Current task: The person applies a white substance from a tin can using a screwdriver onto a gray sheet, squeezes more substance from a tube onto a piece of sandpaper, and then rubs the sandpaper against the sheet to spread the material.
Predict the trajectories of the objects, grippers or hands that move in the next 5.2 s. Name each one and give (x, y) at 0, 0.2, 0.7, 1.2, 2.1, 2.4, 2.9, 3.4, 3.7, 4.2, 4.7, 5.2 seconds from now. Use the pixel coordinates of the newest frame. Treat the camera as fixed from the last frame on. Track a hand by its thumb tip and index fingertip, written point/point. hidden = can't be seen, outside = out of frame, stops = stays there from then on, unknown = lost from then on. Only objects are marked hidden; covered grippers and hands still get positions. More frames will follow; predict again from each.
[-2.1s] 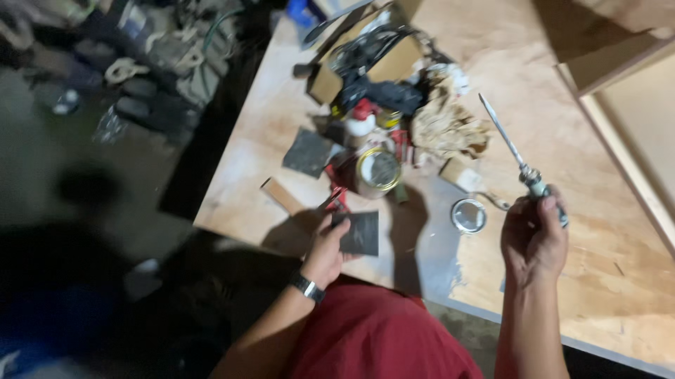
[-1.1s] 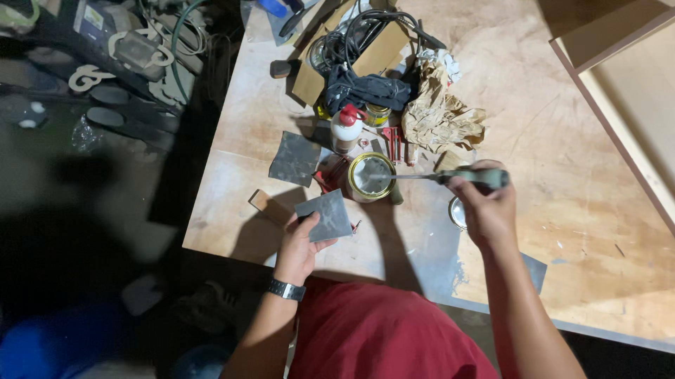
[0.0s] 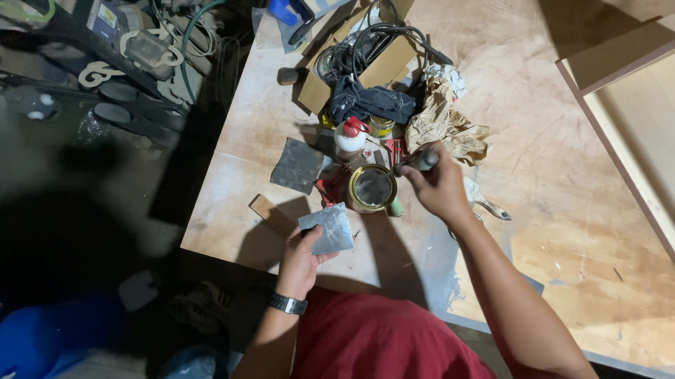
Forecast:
green-handled screwdriver: (406, 167) (403, 169) (411, 178) (434, 190) (444, 192) (450, 195) (458, 206) (441, 224) (429, 243) (439, 241) (438, 253) (440, 244)
gray square metal sheet: (326, 230) (329, 232) (323, 230) (323, 214) hidden hidden (348, 206) (353, 207) (348, 210) (354, 214) (358, 215) (358, 218)
left hand: (323, 231)/(320, 223) (325, 233)/(322, 226) (321, 235)/(315, 226) (322, 216)/(312, 203) (370, 272)/(368, 267) (345, 235)/(355, 224) (345, 202)/(344, 198) (345, 201)/(343, 194) (340, 201)/(340, 194) (351, 204)/(353, 197) (354, 202)/(355, 196) (357, 205)/(359, 201)
right hand: (405, 174)/(426, 165) (399, 176)/(416, 166) (414, 171)/(430, 170) (461, 193)/(473, 195) (472, 199)/(484, 201) (479, 204)/(490, 206) (498, 214)/(505, 215) (473, 241)/(486, 231) (454, 270)/(453, 251) (460, 263)/(455, 253) (455, 281)/(448, 252) (458, 265)/(451, 247)

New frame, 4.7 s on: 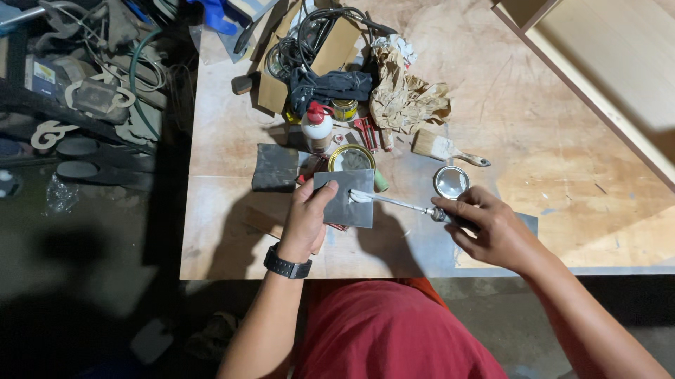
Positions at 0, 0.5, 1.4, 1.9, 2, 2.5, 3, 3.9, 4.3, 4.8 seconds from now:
green-handled screwdriver: (428, 212) (428, 203) (383, 156) (384, 161) (393, 161) (391, 162) (400, 168) (423, 186) (427, 201) (425, 204)
gray square metal sheet: (344, 198) (345, 200) (336, 227) (341, 219) (338, 220) (318, 211) (311, 213) (339, 199) stops
left hand: (336, 187)/(336, 181) (340, 188)/(341, 184) (336, 223)/(334, 207) (345, 213)/(348, 205) (340, 213)/(343, 206) (313, 205)/(312, 203) (306, 205)/(307, 201) (329, 189)/(333, 183) stops
right hand: (451, 233)/(436, 208) (450, 218)/(438, 202) (396, 162)/(392, 163) (394, 173)/(393, 168) (402, 173)/(402, 167) (405, 174)/(404, 169) (415, 178)/(412, 170) (445, 200)/(436, 186) (435, 220)/(425, 198) (437, 219)/(425, 203)

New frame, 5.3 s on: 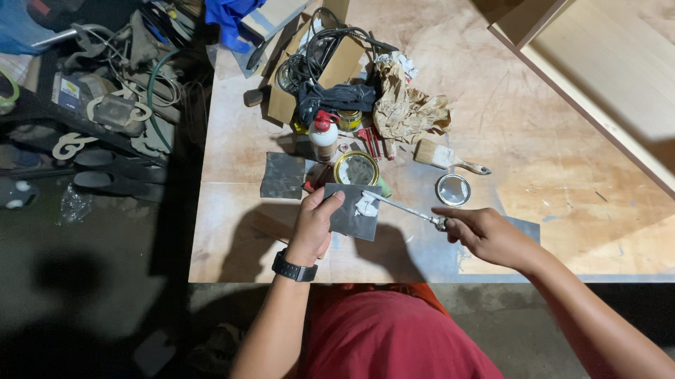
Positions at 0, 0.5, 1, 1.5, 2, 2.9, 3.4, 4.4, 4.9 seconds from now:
green-handled screwdriver: (432, 219) (435, 219) (435, 218) (444, 184) (428, 207) (410, 168) (410, 150) stops
gray square metal sheet: (351, 211) (355, 212) (356, 212) (340, 210) (321, 231) (332, 239) (345, 240) (400, 243) (379, 252)
left hand: (345, 197)/(346, 188) (349, 196)/(351, 190) (349, 196)/(350, 191) (331, 200)/(331, 193) (306, 225)/(306, 220) (322, 231)/(322, 225) (334, 232)/(334, 226) (399, 232)/(397, 228) (370, 244)/(369, 239)
right hand: (453, 228)/(437, 217) (448, 236)/(442, 224) (445, 236)/(443, 220) (442, 212)/(459, 208) (423, 223)/(433, 223) (407, 184)/(414, 185) (420, 182)/(424, 183) (473, 201)/(473, 201) (472, 206)/(475, 207)

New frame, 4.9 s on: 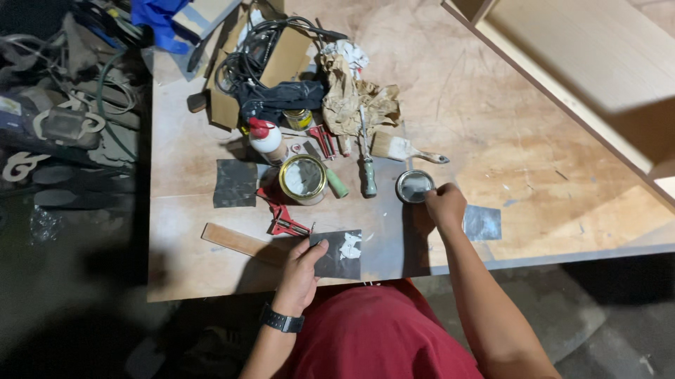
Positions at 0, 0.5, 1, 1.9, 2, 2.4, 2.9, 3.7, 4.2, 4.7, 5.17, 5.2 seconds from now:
gray square metal sheet: (335, 255) (310, 254) (289, 269) (297, 256) (303, 255) (305, 260) (355, 234) (516, 249) (534, 243) (553, 250) (571, 252) (571, 252)
round tin can lid: (416, 187) (326, 160) (300, 173) stops
small crumpled squeeze tube: (344, 144) (344, 144) (344, 144) (344, 144) (344, 144) (337, 141) (445, 202) (637, 237) (647, 235) (672, 239) outside outside
left hand: (325, 248)/(326, 242) (302, 248)/(303, 244) (282, 263)/(283, 259) (292, 260)/(294, 249) (298, 257)/(297, 248) (297, 260)/(302, 252) (347, 235)/(351, 231) (511, 249)/(514, 242) (531, 243)/(531, 236) (549, 249)/(550, 242) (568, 247)/(566, 244) (569, 247)/(566, 244)
right hand: (433, 196)/(438, 196) (346, 188)/(337, 185) (317, 198)/(322, 203) (346, 164)/(346, 159) (336, 152)/(342, 156) (315, 164)/(348, 145) (462, 196)/(432, 201) (649, 230)/(613, 224) (653, 237)/(629, 220) (671, 239)/(645, 230) outside outside

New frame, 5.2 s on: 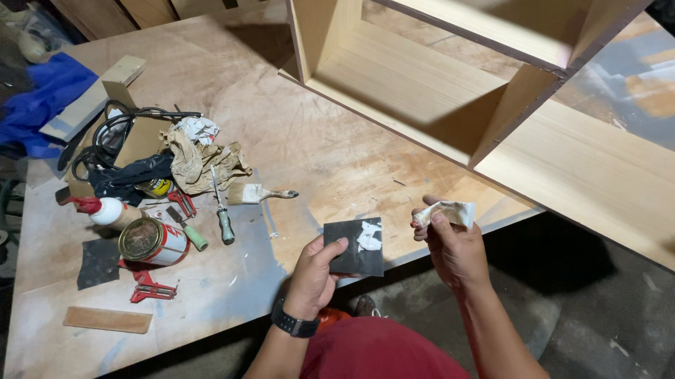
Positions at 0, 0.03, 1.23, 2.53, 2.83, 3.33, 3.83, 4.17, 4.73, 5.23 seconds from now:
gray square metal sheet: (353, 247) (353, 247) (358, 252) (367, 246) (368, 245) (369, 245) (369, 244) (369, 244) stops
small crumpled squeeze tube: (443, 214) (444, 216) (434, 237) (435, 233) stops
left hand: (347, 244)/(350, 242) (347, 244)/(350, 242) (352, 249)/(354, 249) (361, 243)/(363, 242) stops
right hand: (432, 219)/(428, 206) (432, 219)/(427, 209) (413, 236)/(411, 224) (412, 233)/(409, 229) (412, 233)/(409, 230) (413, 232)/(409, 230) (410, 229)/(406, 228) (412, 231)/(407, 228) (407, 233)/(406, 228) (409, 230)/(408, 219)

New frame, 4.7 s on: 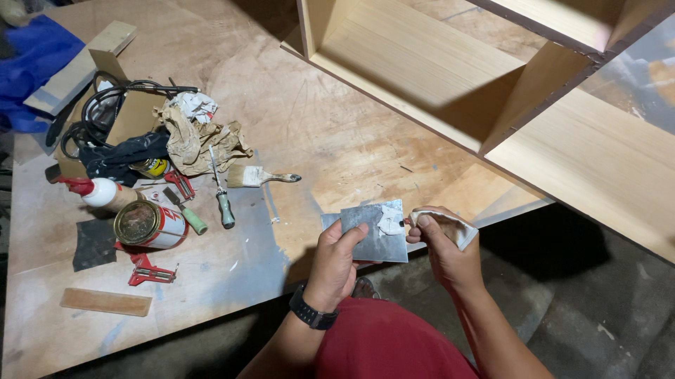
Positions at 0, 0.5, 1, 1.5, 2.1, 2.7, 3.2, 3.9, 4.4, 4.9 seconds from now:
gray square metal sheet: (374, 231) (374, 230) (376, 228) (377, 224) (377, 224) (379, 223) (380, 224) (380, 225) (356, 222) (296, 232)
small crumpled squeeze tube: (444, 222) (447, 222) (446, 219) (443, 216) (443, 215) (444, 215) (443, 216) (442, 217) (388, 181) (341, 167)
left hand: (369, 231)/(372, 226) (369, 230)/(371, 226) (370, 227)/(373, 224) (371, 223)/(373, 220) (371, 222)/(374, 220) (373, 222)/(375, 219) (373, 223)/(376, 220) (373, 224)/(376, 220) (350, 223)/(353, 220) (296, 247)/(302, 238)
right hand: (418, 224)/(417, 218) (420, 220)/(420, 209) (420, 217)/(418, 212) (418, 214)/(416, 210) (418, 212)/(415, 209) (419, 214)/(417, 209) (420, 215)/(417, 208) (421, 215)/(417, 208) (384, 194)/(384, 186) (342, 171)/(347, 157)

